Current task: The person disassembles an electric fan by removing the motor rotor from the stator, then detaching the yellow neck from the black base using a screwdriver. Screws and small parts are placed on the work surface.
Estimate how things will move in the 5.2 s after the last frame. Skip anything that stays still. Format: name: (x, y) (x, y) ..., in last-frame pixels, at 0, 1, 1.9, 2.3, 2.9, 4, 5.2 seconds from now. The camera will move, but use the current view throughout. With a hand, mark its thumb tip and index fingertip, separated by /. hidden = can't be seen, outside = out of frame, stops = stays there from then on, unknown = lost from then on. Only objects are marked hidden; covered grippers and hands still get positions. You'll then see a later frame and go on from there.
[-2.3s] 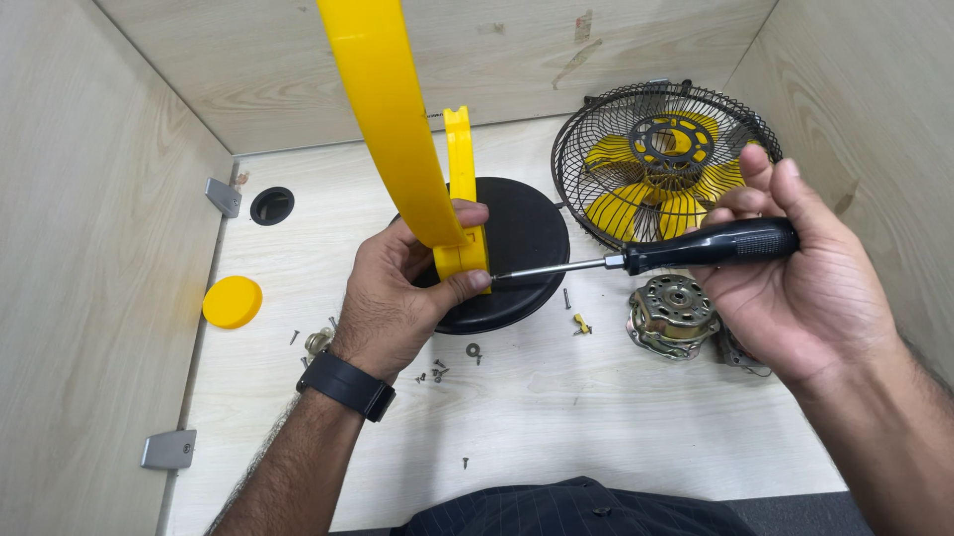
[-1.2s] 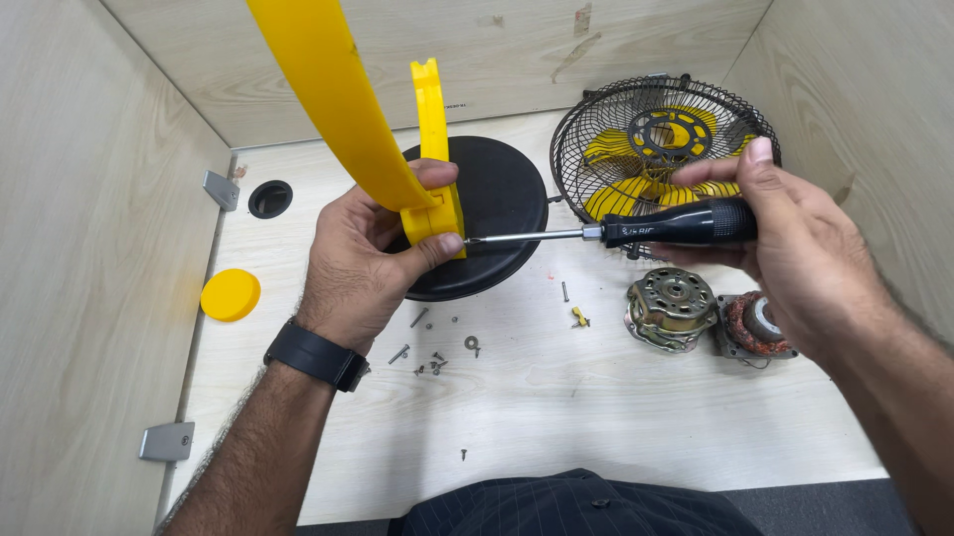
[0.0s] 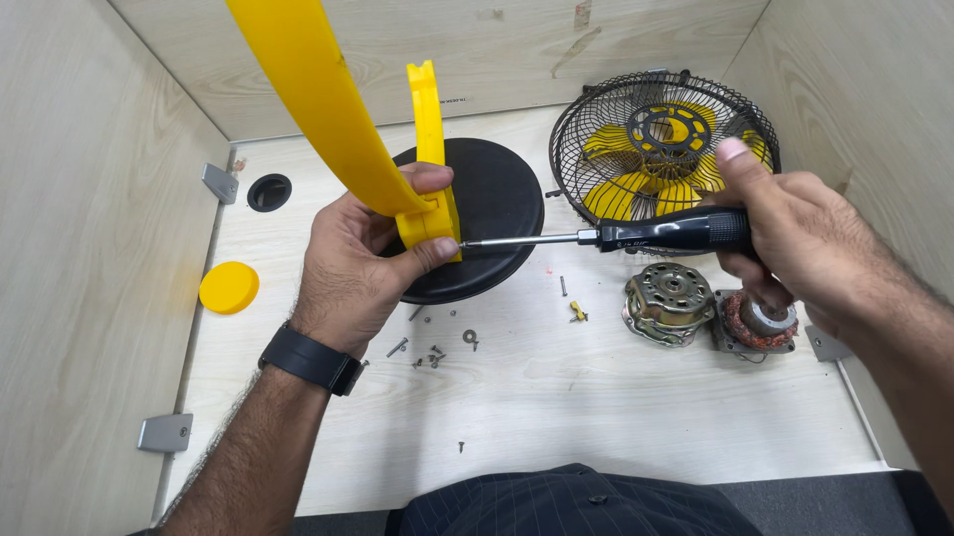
black-handled screwdriver: (634, 235) (631, 241) (642, 235) (627, 245) (631, 194) (630, 207) (598, 272)
fan stand with black base and yellow neck: (432, 223) (442, 227) (444, 240) (439, 236) (437, 217) (442, 213) (469, 298)
long metal screw: (464, 244) (473, 250) (477, 257) (470, 257) (474, 239) (475, 235) (489, 314)
left hand: (457, 251)/(448, 184) (468, 256)/(459, 189) (470, 263)/(458, 199) (467, 259)/(455, 196) (469, 244)/(454, 177) (469, 235)/(460, 169) (478, 311)/(479, 276)
right hand: (734, 158)/(717, 245) (710, 180)/(710, 234) (741, 162)/(712, 154) (701, 198)/(711, 237) (734, 109)/(730, 103) (719, 141)/(715, 123) (633, 246)/(637, 258)

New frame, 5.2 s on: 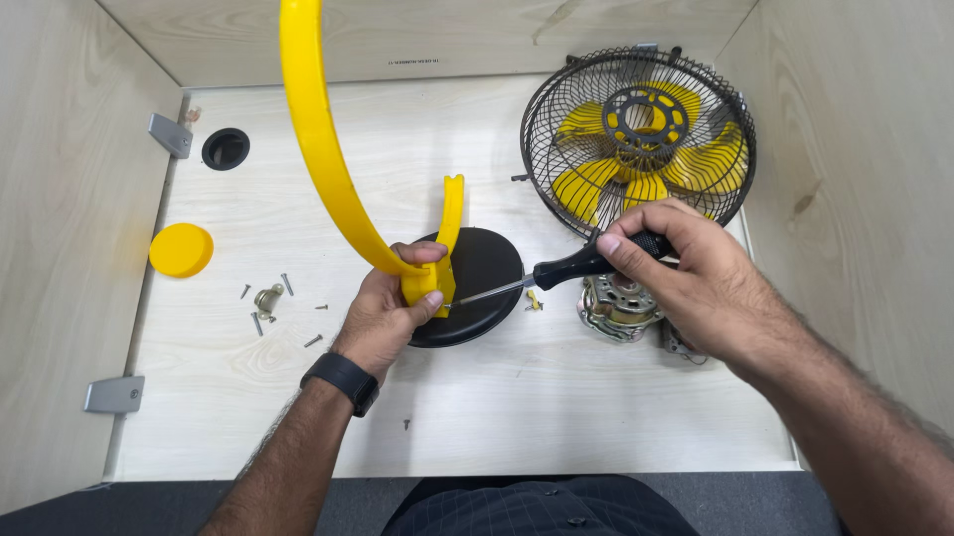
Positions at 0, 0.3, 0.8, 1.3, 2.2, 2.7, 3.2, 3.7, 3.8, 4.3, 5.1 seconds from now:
black-handled screwdriver: (566, 270) (565, 272) (510, 275) (481, 298) (494, 301) (488, 305) (478, 307) (488, 310) (501, 319) (465, 256) (473, 257)
fan stand with black base and yellow neck: (432, 283) (436, 272) (424, 250) (419, 255) (412, 251) (409, 253) (398, 246) (402, 248) (405, 249) (424, 244) (417, 246)
long metal screw: (452, 305) (450, 293) (417, 277) (407, 285) (405, 275) (400, 278) (392, 271) (399, 272) (407, 271) hidden hidden
left hand: (441, 297)/(445, 260) (433, 272)/(431, 251) (435, 242)/(417, 215) (436, 242)/(419, 231) (418, 224)/(411, 230) (403, 224)/(401, 234) (371, 216)/(382, 228) (375, 218)/(387, 230) (383, 217)/(390, 233) (422, 212)/(421, 228) (445, 220)/(434, 232)
right hand: (604, 247)/(607, 257) (590, 258)/(602, 231) (516, 295)/(533, 252) (493, 310)/(517, 308) (497, 315)/(517, 290) (496, 326)/(514, 306) (506, 326)/(520, 324) (516, 354)/(530, 319) (529, 353)/(548, 339) (438, 270)/(448, 296) (446, 273)/(447, 288)

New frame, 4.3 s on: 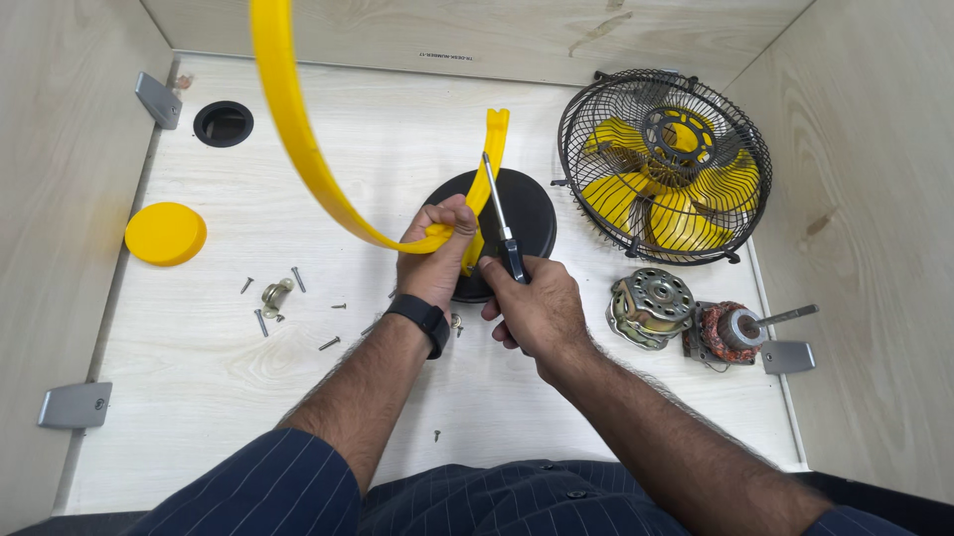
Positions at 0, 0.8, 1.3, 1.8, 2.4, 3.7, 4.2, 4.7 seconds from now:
black-handled screwdriver: (513, 256) (512, 258) (511, 256) (513, 258) (512, 264) (523, 246) (537, 238) (555, 239)
fan stand with black base and yellow neck: (467, 241) (456, 242) (455, 237) (456, 248) (459, 251) (485, 244) (486, 244) (506, 244)
left hand: (471, 208)/(462, 224) (493, 218)/(471, 229) (490, 217)/(470, 230) (500, 228)/(470, 232) (502, 228)/(477, 237) (522, 220)/(494, 206) (521, 182)/(476, 202) (519, 226)/(508, 198)
right hand: (485, 268)/(490, 296) (483, 273)/(482, 288) (481, 265)/(484, 289) (487, 276)/(482, 287) (488, 275)/(486, 296) (505, 266)/(521, 282) (513, 259)/(536, 285) (527, 267)/(542, 277)

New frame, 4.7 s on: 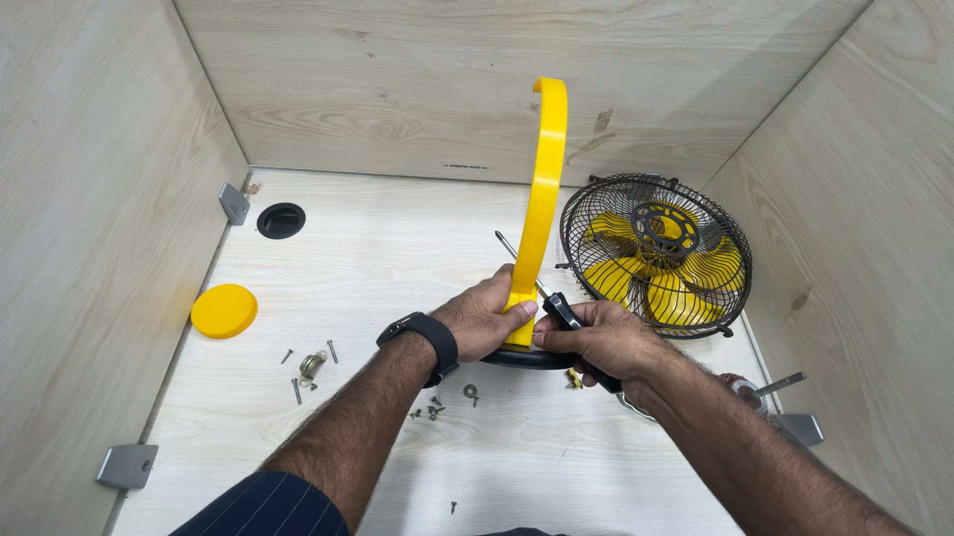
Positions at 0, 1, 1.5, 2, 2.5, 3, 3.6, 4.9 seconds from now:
black-handled screwdriver: (560, 310) (584, 324) (593, 331) (594, 333) (586, 349) (589, 354) (589, 341) (653, 337)
fan stand with black base and yellow neck: (519, 316) (538, 320) (546, 326) (545, 327) (550, 339) (550, 338) (545, 336) (526, 321)
left hand: (529, 299)/(520, 278) (555, 309)/(537, 287) (564, 321)/(550, 301) (564, 323)/(546, 299) (572, 347)/(561, 319) (572, 348)/(564, 319) (568, 343)/(553, 313) (543, 309)/(534, 295)
right hand: (537, 334)/(551, 343) (562, 335)/(562, 357) (565, 350)/(563, 359) (568, 342)/(575, 367) (567, 365)/(566, 382) (566, 361)/(566, 377) (567, 362)/(571, 374) (611, 348)/(614, 345)

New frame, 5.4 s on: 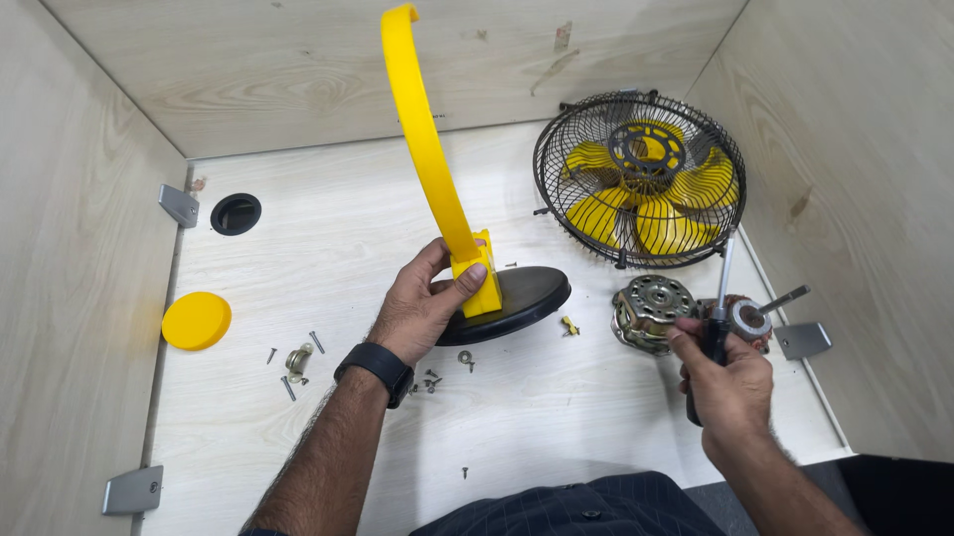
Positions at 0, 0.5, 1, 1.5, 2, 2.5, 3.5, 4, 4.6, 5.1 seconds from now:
black-handled screwdriver: (717, 331) (647, 360) (646, 355) (600, 282) (612, 253) (580, 230) (634, 244) (608, 241) (610, 211) (614, 259)
fan stand with black base and yellow neck: (477, 283) (474, 295) (474, 294) (439, 250) (438, 251) (483, 235) (551, 233) (535, 254) (512, 252) (478, 228)
left hand: (480, 264)/(468, 240) (475, 284)/(465, 259) (482, 283)/(482, 263) (412, 233)/(422, 211) (421, 247)/(419, 216) (488, 217)/(473, 187) (320, 178)/(334, 192) (457, 306)/(477, 250) (495, 293)/(509, 204) (465, 271)/(454, 188)
right hand: (674, 338)/(677, 333) (625, 372)/(633, 370) (621, 359)/(628, 360) (585, 293)/(588, 279) (613, 277)/(615, 237) (508, 294)/(571, 268) (577, 245)/(607, 267) (579, 236)/(557, 269) (580, 210)/(558, 258) (586, 277)/(589, 276)

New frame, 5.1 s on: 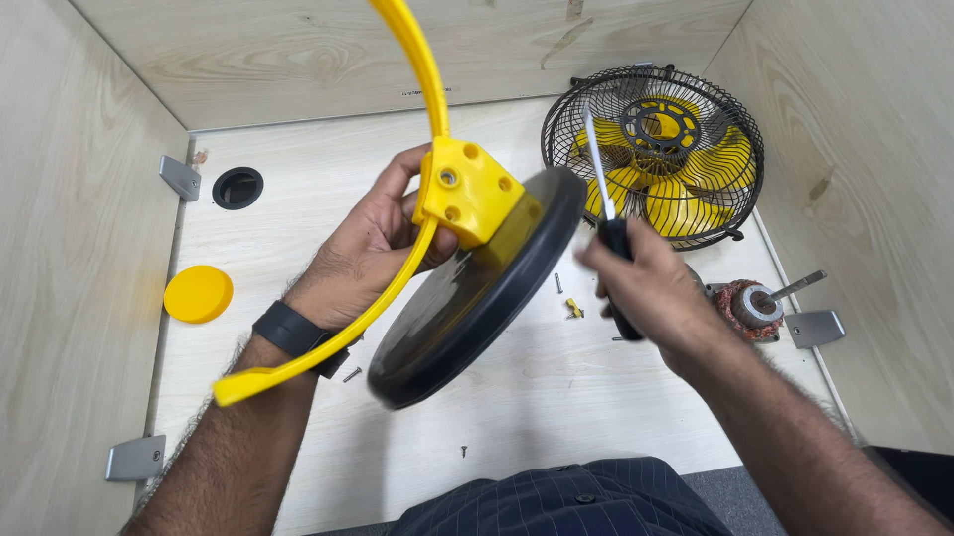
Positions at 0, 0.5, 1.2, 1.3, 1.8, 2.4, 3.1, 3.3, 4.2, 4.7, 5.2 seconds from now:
black-handled screwdriver: (613, 235) (587, 321) hidden hidden hidden hidden hidden hidden (534, 344) stops
fan stand with black base and yellow neck: (468, 197) (462, 199) (480, 215) (494, 216) (520, 228) (518, 230) (516, 216) (512, 217) (461, 204) (473, 162) (508, 141)
left hand: (453, 240)/(446, 156) (464, 229)/(440, 167) (492, 250)/(460, 180) (499, 254)/(474, 173) (522, 275)/(500, 199) (518, 271)/(501, 196) (520, 258)/(498, 179) (521, 259)/(500, 184) (463, 208)/(426, 174) (453, 189)/(491, 199) (341, 173)/(487, 190)
right hand: (581, 253)/(587, 253) (575, 357)/(600, 312) (550, 231)/(548, 161) (521, 272)/(501, 168) (530, 269)/(533, 191) (525, 274)/(530, 188) (530, 255)/(538, 157) (539, 250)/(525, 168) (642, 183)/(596, 181) (557, 213)/(541, 190) (620, 171)/(593, 157)

